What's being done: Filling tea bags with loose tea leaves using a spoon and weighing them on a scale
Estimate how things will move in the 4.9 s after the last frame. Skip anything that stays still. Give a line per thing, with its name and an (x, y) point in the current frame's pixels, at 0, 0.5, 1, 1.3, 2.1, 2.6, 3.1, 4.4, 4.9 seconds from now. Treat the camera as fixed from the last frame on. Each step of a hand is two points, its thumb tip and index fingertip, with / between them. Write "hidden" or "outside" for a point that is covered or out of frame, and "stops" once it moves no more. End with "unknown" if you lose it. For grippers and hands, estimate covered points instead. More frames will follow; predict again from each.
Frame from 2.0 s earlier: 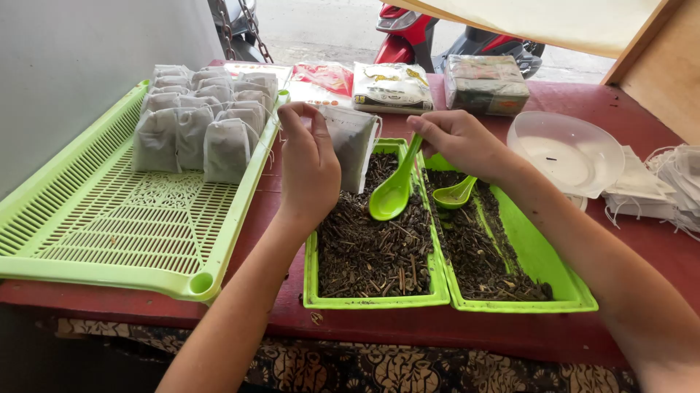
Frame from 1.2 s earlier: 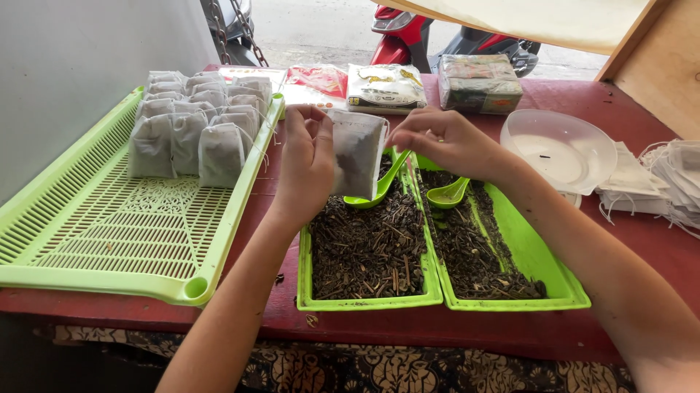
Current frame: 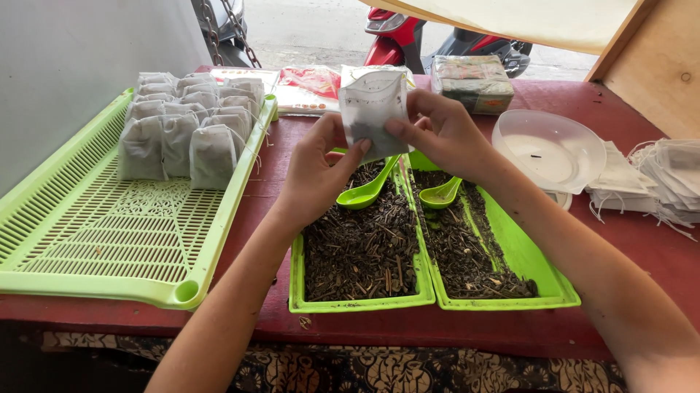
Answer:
left hand: (370, 143)/(362, 134) (353, 129)/(351, 125) (376, 150)/(368, 141) (378, 146)/(368, 141) (366, 142)/(361, 141) stops
right hand: (382, 126)/(384, 121) (383, 140)/(380, 134) (384, 155)/(380, 140) (383, 148)/(383, 141) (381, 151)/(382, 152) (383, 150)/(388, 151) (379, 151)/(382, 147) stops

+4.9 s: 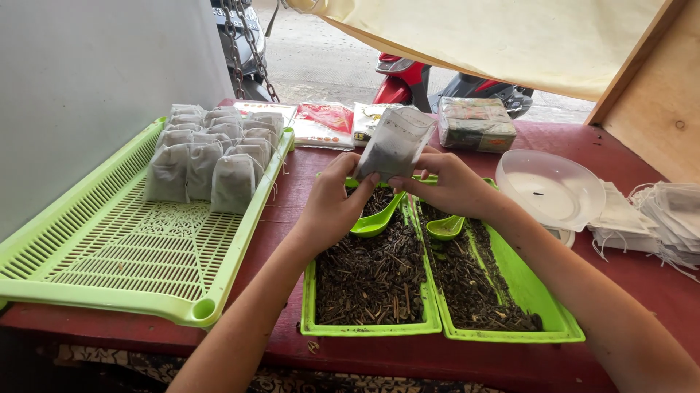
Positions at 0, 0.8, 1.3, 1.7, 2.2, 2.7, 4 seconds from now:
white drawstring tea bag: (393, 145) (382, 161) (382, 165) stops
left hand: (377, 176)/(370, 173) (376, 170)/(369, 169) (384, 175)/(373, 167) (389, 177)/(377, 169) stops

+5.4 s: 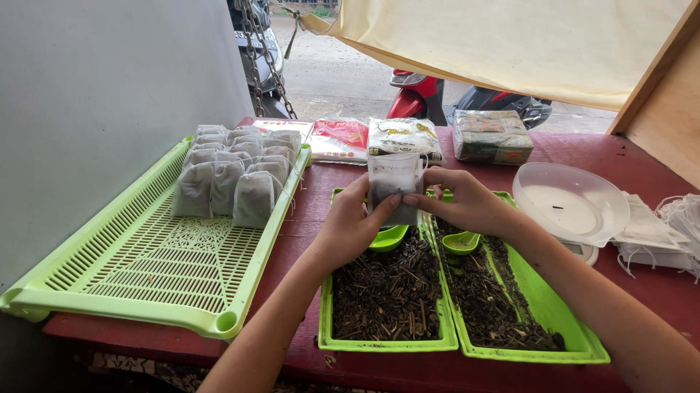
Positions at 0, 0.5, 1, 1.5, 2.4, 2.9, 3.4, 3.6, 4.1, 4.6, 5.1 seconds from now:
white drawstring tea bag: (395, 188) (396, 183) (397, 179) (397, 179) (392, 200) (391, 213) (389, 230) stops
left hand: (402, 197)/(391, 192) (402, 193)/(387, 188) (409, 202)/(394, 196) (409, 199)/(394, 196) (386, 180)/(382, 177) (383, 186)/(380, 185) (406, 196)/(400, 182) (405, 201)/(397, 193) (398, 195)/(391, 192) stops
right hand: (407, 199)/(414, 199) (409, 195)/(416, 195) (411, 185)/(423, 189) (409, 187)/(421, 190) (403, 213)/(411, 211) (414, 184)/(414, 194) (410, 195)/(411, 208) (410, 195)/(411, 209) (411, 186)/(409, 203) stops

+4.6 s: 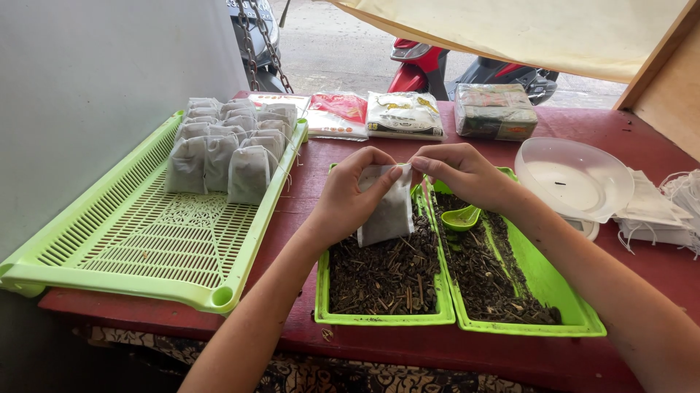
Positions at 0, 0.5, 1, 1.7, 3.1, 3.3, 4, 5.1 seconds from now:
white drawstring tea bag: (386, 206) (385, 206) (386, 206) (384, 201) (386, 194) (387, 187) (393, 155) (399, 151)
left hand: (399, 171)/(397, 168) (398, 168)/(395, 168) (395, 167)/(392, 166) (393, 169)/(391, 165) (390, 160)/(390, 156) (393, 164)/(389, 144) (396, 171)/(386, 147) (385, 155)/(378, 142)
right hand: (413, 159)/(410, 181) (414, 158)/(415, 181) (419, 152)/(417, 175) (428, 140)/(427, 161) (402, 188)/(410, 193) (405, 180)/(409, 184) (413, 152)/(413, 161) (417, 142)/(417, 151)

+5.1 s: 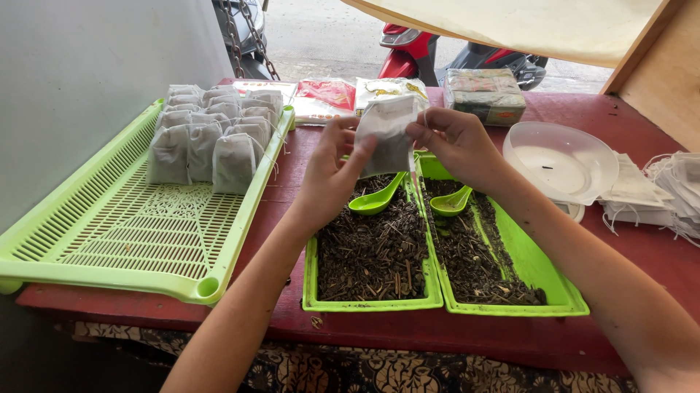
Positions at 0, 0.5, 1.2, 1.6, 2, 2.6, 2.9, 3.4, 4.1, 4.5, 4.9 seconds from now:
white drawstring tea bag: (387, 135) (379, 142) (352, 122) (344, 120) (334, 116) (334, 115) (333, 117) (333, 118) (336, 119) (346, 126) (352, 136)
green plastic spoon: (383, 195) (383, 195) (378, 189) (381, 185) (395, 221) (382, 190) (386, 149) (374, 172) (387, 184) (398, 166) (418, 135)
left hand: (373, 140)/(366, 127) (342, 130)/(350, 133) (356, 138)/(344, 123) (348, 136)/(337, 123) (338, 129)/(327, 135) (336, 130)/(322, 120) (337, 132)/(324, 124) (337, 130)/(324, 125) (340, 133)/(328, 124) (342, 139)/(338, 124) (349, 148)/(347, 133)
right hand: (406, 127)/(406, 135) (406, 131)/(405, 139) (400, 157)/(402, 152) (406, 151)/(393, 166) (410, 193)/(397, 206) (393, 166)/(394, 179) (412, 130)/(405, 133) (400, 146)/(400, 160) (402, 148)/(398, 166) (428, 120)/(417, 134) (457, 87)/(453, 105)

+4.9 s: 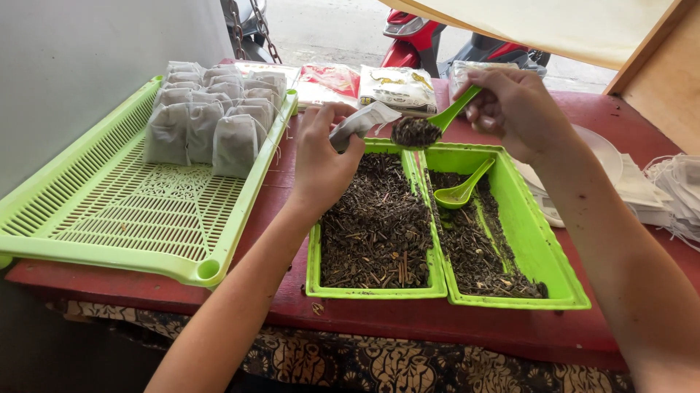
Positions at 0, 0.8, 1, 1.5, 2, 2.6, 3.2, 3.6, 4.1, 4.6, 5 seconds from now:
white drawstring tea bag: (360, 123) (360, 125) (361, 124) (360, 125) (362, 129) (371, 142) (388, 155) (390, 150) (393, 155) (380, 159) (374, 151)
green plastic spoon: (436, 122) (423, 131) (418, 138) (431, 111) (426, 114) (421, 122) (428, 127) (419, 133) (417, 125) (414, 114) (407, 109)
left hand: (357, 136)/(356, 121) (354, 138)/(354, 123) (356, 140)/(353, 118) (355, 140)/(356, 124) (360, 142)/(363, 120) (383, 148)/(389, 118) (391, 144)/(405, 108) (390, 142)/(408, 116) (395, 145)/(414, 119) (378, 127)/(387, 97) (364, 115)/(375, 87)
right hand: (470, 78)/(465, 96) (456, 89)/(450, 107) (449, 92)/(441, 106) (472, 74)/(463, 89) (468, 69)/(455, 92) (461, 70)/(451, 96) (468, 64)/(457, 90) (449, 79)/(440, 106) (429, 101)/(422, 110) (437, 93)/(427, 100) (432, 104)/(423, 96)

